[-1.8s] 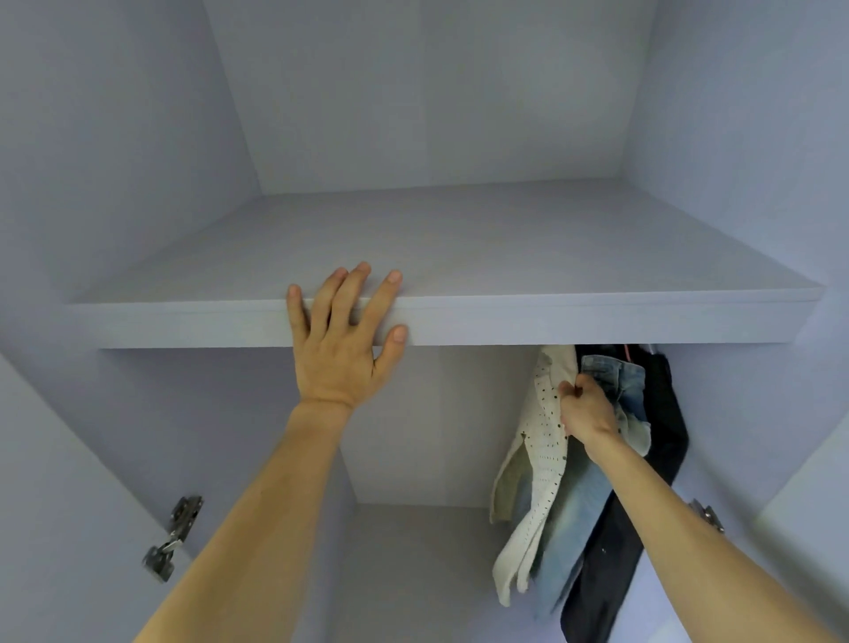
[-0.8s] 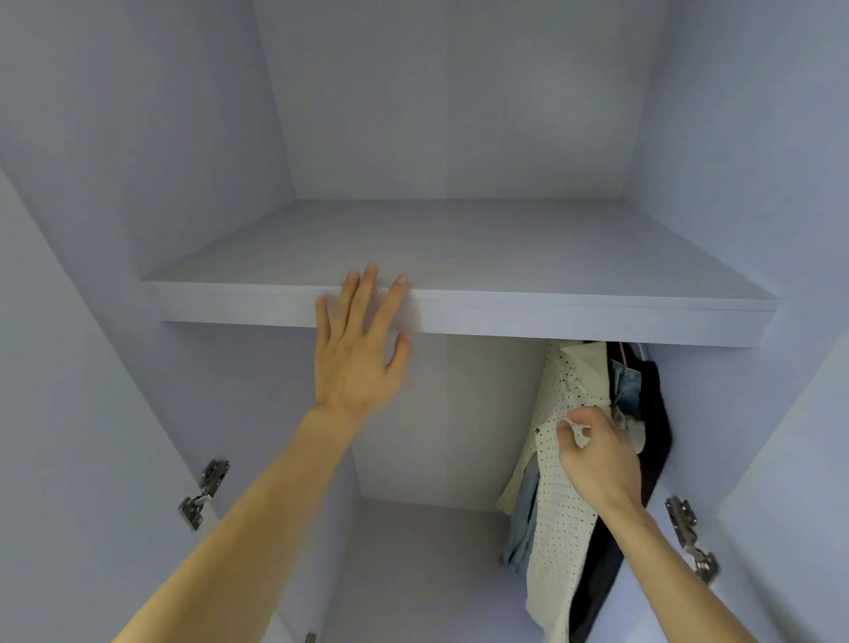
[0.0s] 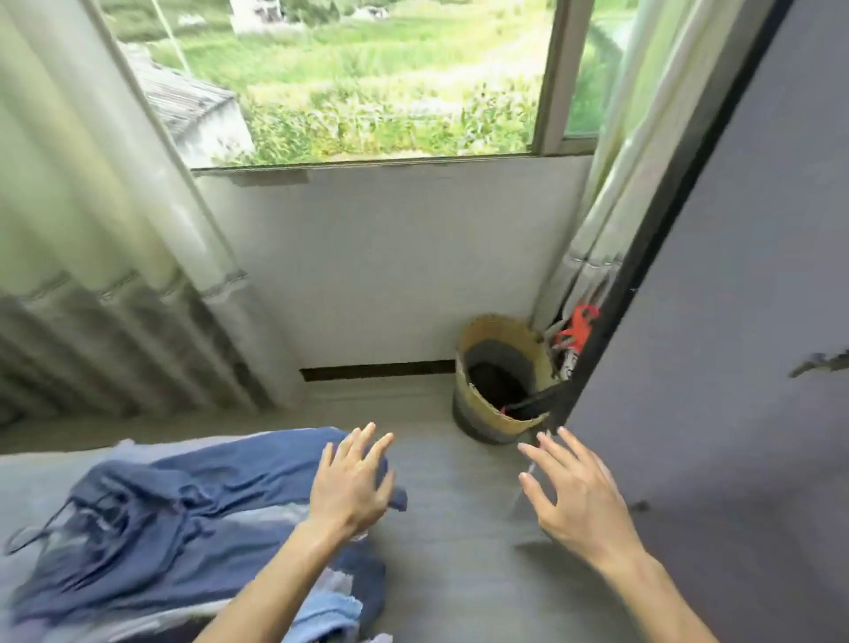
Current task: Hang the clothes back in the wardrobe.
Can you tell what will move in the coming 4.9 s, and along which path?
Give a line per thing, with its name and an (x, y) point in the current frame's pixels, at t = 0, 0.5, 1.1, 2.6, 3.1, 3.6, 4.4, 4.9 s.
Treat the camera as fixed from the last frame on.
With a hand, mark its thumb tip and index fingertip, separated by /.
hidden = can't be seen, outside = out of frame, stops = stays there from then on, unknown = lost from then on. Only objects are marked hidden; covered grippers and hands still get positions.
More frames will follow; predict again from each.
blue jeans on hanger: (186, 517) (186, 517) (186, 517) (157, 516) (188, 481) (457, 567) outside outside
left hand: (390, 482)/(386, 456) (165, 602)/(138, 570) outside/(121, 633) outside (131, 507)/(124, 491) (434, 611)/(444, 569) outside outside
right hand: (524, 473)/(519, 444) (291, 495)/(281, 463) (224, 526)/(215, 507) (181, 534)/(198, 519) (186, 458)/(203, 450) (464, 513)/(464, 511) outside outside

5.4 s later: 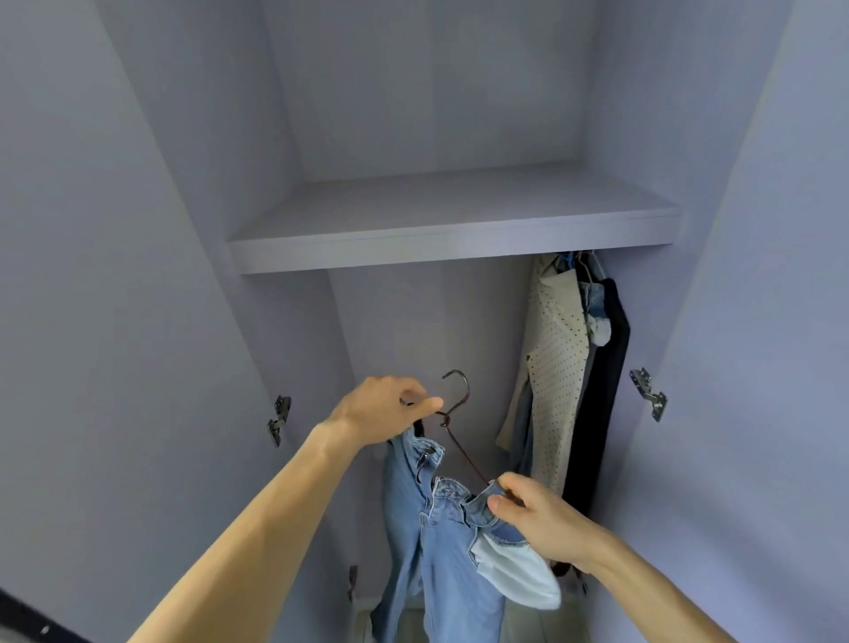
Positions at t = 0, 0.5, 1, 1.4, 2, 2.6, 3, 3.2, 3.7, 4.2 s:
blue jeans on hanger: (448, 550) (497, 436) (513, 361) (507, 352) (536, 361) (549, 359) (543, 429) stops
left hand: (442, 398)/(431, 395) (431, 241)/(420, 200) (434, 248)/(422, 210) (435, 245)/(420, 212) (434, 245)/(418, 214) (435, 247)/(417, 212) (379, 459)/(366, 424) outside unknown
right hand: (487, 499)/(510, 511) (503, 374)/(496, 381) (514, 309)/(509, 314) (527, 281)/(524, 286) (570, 283)/(572, 293) (578, 322)/(582, 308) (454, 391)/(445, 390) (372, 530)/(354, 523) outside unknown

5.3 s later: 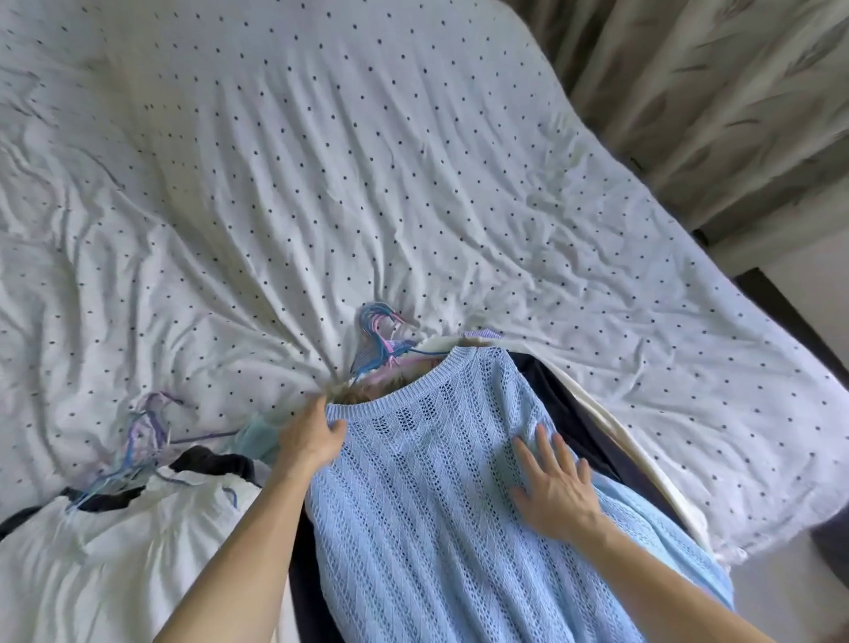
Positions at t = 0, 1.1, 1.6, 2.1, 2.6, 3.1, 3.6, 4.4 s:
left hand: (341, 419)/(323, 398) outside unknown
right hand: (511, 484)/(517, 429) outside unknown

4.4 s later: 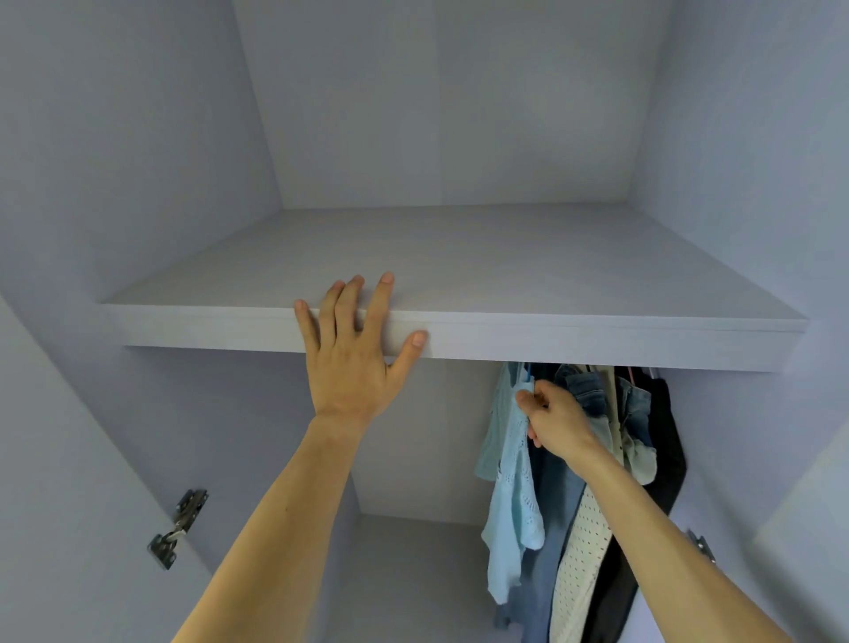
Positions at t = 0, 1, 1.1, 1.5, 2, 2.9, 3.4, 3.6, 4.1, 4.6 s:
light blue knit sweater on hanger: (511, 484) (534, 495) (535, 501) (526, 559) stops
left hand: (415, 326)/(382, 277) (415, 328)/(380, 280) (414, 330)/(379, 283) (354, 504)/(330, 436) outside unknown
right hand: (520, 392)/(527, 410) (563, 413)/(568, 435) (566, 421)/(570, 441) (511, 486)/(520, 463) outside unknown

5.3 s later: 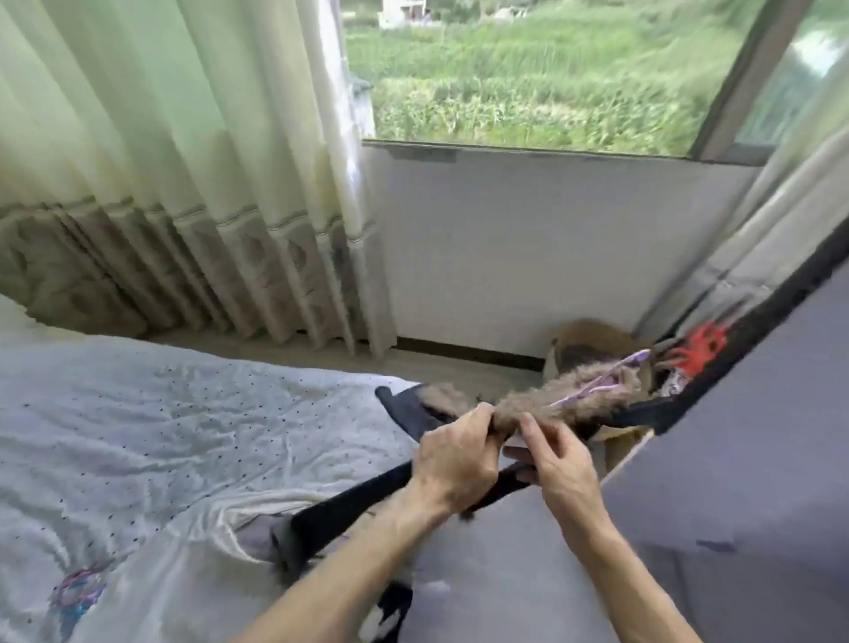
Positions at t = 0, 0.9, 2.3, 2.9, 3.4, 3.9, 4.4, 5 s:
black fur-collared top on hanger: (497, 471) outside outside outside outside outside hidden hidden
left hand: (498, 427)/(490, 429) outside unknown
right hand: (521, 420)/(514, 425) outside outside unknown

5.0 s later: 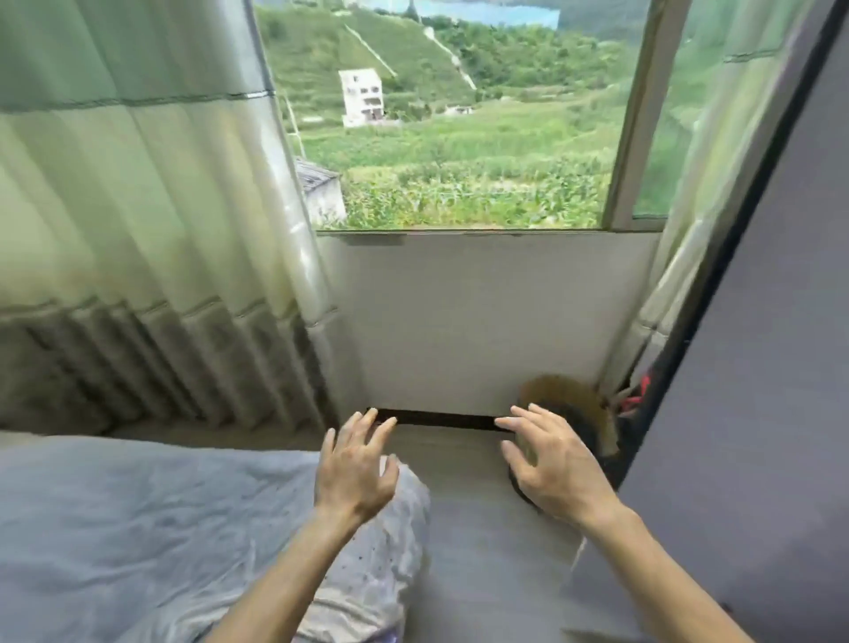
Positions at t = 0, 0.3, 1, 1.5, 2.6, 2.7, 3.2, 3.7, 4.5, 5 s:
white long-sleeved top on hanger: (332, 610) (332, 610) (332, 610) (332, 610) outside outside (315, 560) (627, 409) outside outside
left hand: (392, 466)/(390, 439) (134, 553)/(116, 512) outside outside outside outside (284, 429)/(290, 424) (773, 258)/(766, 269) outside unknown
right hand: (505, 448)/(498, 427) (278, 460)/(264, 440) outside outside outside outside (303, 416)/(301, 432) (831, 250)/(785, 267) outside outside

